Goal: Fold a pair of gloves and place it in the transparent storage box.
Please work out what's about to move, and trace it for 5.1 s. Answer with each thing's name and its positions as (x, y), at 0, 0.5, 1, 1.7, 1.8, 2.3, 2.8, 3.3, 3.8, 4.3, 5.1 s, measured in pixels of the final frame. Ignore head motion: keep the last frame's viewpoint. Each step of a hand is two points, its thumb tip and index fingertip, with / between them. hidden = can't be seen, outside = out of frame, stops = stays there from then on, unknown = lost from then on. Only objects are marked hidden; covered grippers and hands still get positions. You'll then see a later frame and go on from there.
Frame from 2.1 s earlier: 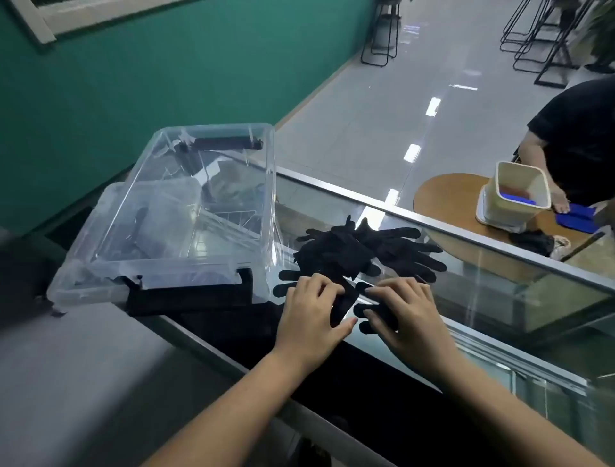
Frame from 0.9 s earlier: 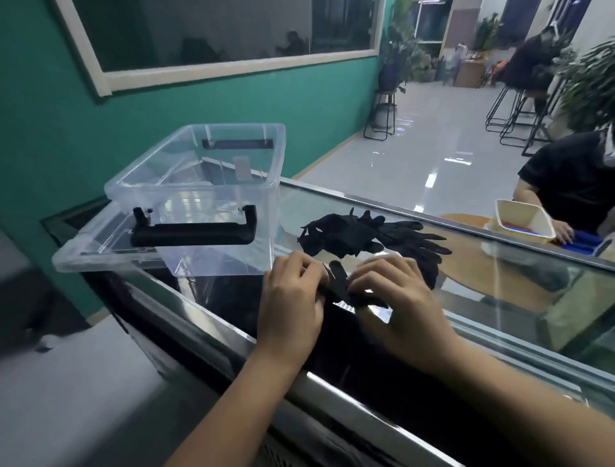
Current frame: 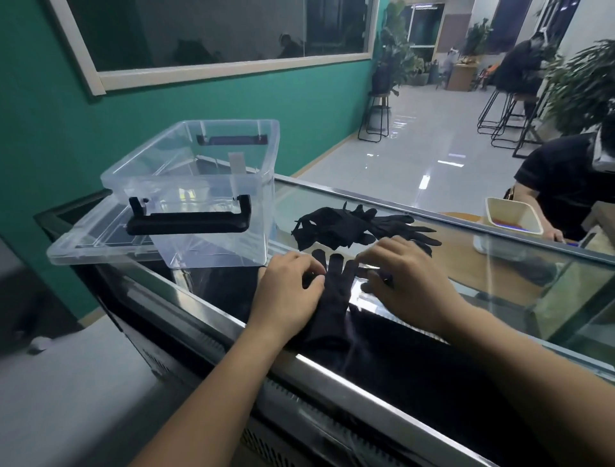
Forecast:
black glove: (386, 275) (388, 273) (387, 248) (341, 262) (334, 263) (329, 245) (331, 224) (334, 247) (330, 268) (330, 275) (330, 291)
left hand: (322, 275)/(324, 274) (312, 269)/(321, 269) (322, 262)/(324, 266) (331, 264)/(332, 270) (324, 261)/(323, 269) (341, 234)/(342, 215) (335, 214)/(345, 200) (316, 275)/(324, 257) (324, 316)/(332, 301) (342, 319)/(340, 311) (328, 314)/(327, 280)
right hand: (373, 275)/(360, 268) (396, 277)/(403, 272) (399, 227)/(398, 225) (366, 247)/(371, 252) (363, 247)/(367, 250) (366, 249)/(367, 250) (368, 219)/(330, 255) (365, 197)/(304, 233) (360, 210)/(304, 247) (343, 213)/(300, 249) (345, 231)/(341, 223)

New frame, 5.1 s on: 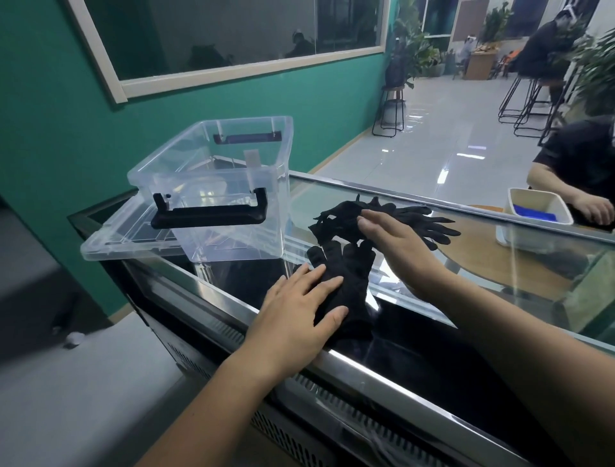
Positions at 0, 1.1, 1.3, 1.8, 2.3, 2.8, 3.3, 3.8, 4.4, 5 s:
black glove: (341, 297) (338, 285) (336, 283) (343, 290) (347, 296) (346, 296) (342, 299) (345, 291) (340, 293) (343, 287)
black glove: (346, 284) (340, 275) (338, 273) (342, 283) (346, 289) (346, 289) (344, 295) (345, 287) (340, 289) (343, 285)
left hand: (344, 303)/(343, 270) (357, 319)/(356, 318) (347, 310)/(348, 311) (354, 324)/(363, 324) (346, 320)/(355, 318) (353, 349)/(347, 327) (341, 318)/(338, 308) (336, 290)/(324, 287) (327, 299)/(333, 292) (334, 283)/(333, 279)
right hand: (359, 222)/(355, 214) (377, 260)/(370, 258) (375, 259)/(371, 253) (354, 269)/(343, 257) (354, 262)/(351, 248) (358, 313)/(351, 305) (352, 313)/(347, 306) (363, 297)/(365, 287) (353, 312)/(346, 298) (359, 285)/(358, 277)

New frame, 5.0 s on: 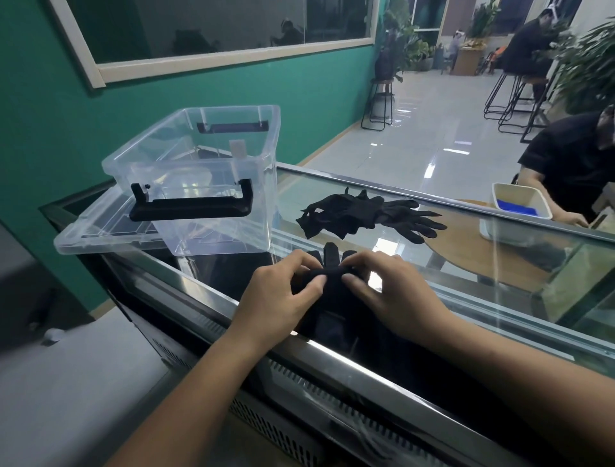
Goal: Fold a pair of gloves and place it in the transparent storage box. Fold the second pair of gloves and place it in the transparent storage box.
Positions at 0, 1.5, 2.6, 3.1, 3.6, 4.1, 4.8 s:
black glove: (331, 281) (329, 284) (347, 283) (347, 255) (262, 122) (217, 144) (228, 228)
black glove: (331, 278) (329, 282) (347, 281) (349, 255) (264, 122) (221, 145) (231, 228)
left hand: (322, 277)/(320, 273) (312, 274)/(310, 263) (339, 284)/(349, 258) (318, 249)/(339, 229) (229, 114)/(244, 87) (199, 137)/(214, 118) (320, 193)/(332, 186)
right hand: (347, 278)/(345, 271) (350, 281)/(341, 266) (365, 270)/(358, 271) (378, 253)/(367, 260) (372, 253)/(364, 266) (369, 252)/(363, 268) (367, 253)/(365, 269)

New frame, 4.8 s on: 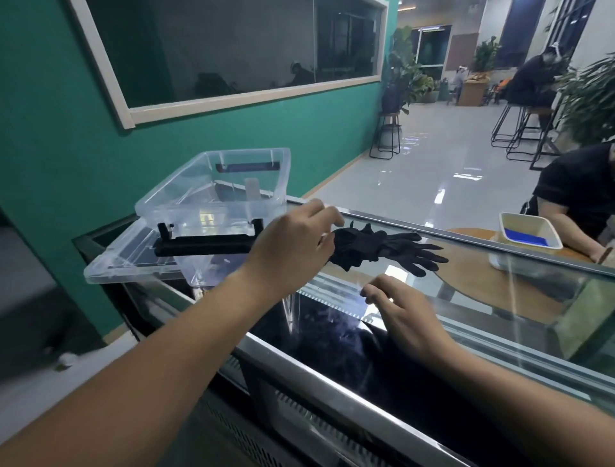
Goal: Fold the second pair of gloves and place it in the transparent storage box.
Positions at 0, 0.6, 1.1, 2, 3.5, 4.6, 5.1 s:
black glove: (356, 246) (359, 245) (346, 247) (343, 312) (348, 323) (347, 325) (311, 339)
black glove: (406, 250) (406, 250) (406, 250) (406, 250) (374, 249) (381, 199) (359, 221)
left hand: (324, 232)/(335, 226) (365, 270)/(362, 243) (361, 251)/(362, 245) (344, 345)/(348, 336) (344, 318)/(347, 304) (345, 322)/(350, 302) (314, 303)/(315, 284)
right hand: (369, 287)/(367, 302) (368, 286)/(364, 300) (369, 286)/(369, 303) (372, 287)/(372, 303) (356, 228)/(369, 238) (400, 160)/(397, 169) (374, 184)/(376, 191)

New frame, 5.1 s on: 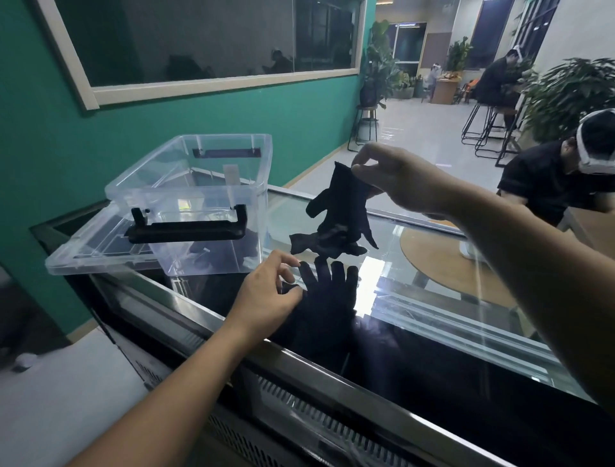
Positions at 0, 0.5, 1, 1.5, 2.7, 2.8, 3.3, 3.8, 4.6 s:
black glove: (344, 207) (325, 217) (311, 273) (319, 298) (317, 299) stops
left hand: (298, 290)/(300, 270) (295, 288)/(299, 277) (292, 289)/(283, 283) (282, 276)/(280, 279) (291, 279)/(280, 271) (286, 278)/(278, 272) (294, 266)/(287, 265) (299, 262)/(297, 263) (313, 253)/(312, 254)
right hand: (359, 170)/(361, 177) (333, 175)/(338, 179) (329, 279)/(327, 282) (326, 334)/(332, 334) (326, 344)/(331, 339) (325, 335)/(335, 336) (326, 330)/(332, 316) stops

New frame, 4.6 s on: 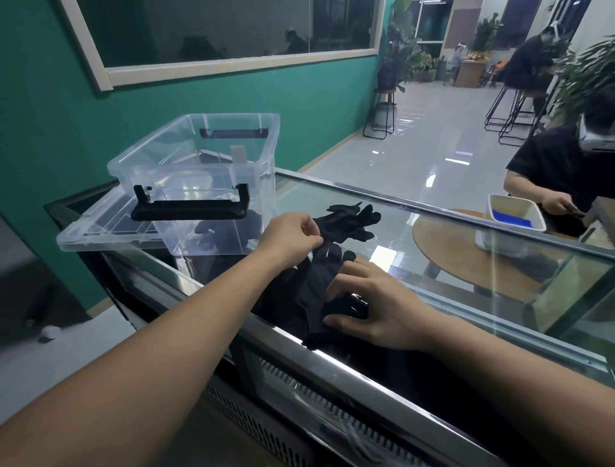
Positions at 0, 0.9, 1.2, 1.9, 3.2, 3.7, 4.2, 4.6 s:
black glove: (291, 299) (291, 299) (318, 299) (316, 301) (316, 295) stops
left hand: (318, 237)/(316, 238) (335, 249)/(328, 244) (315, 254)/(318, 253) (327, 334)/(321, 309) (311, 292)/(321, 284) (320, 303)/(322, 278) (309, 279)/(310, 273) (307, 283)/(310, 266)
right hand: (326, 318)/(333, 303) (327, 317)/(332, 302) (336, 293)/(340, 287) (328, 311)/(325, 300) (337, 286)/(335, 281) (334, 305)/(326, 285) (337, 275)/(341, 273) (340, 278)/(345, 275)

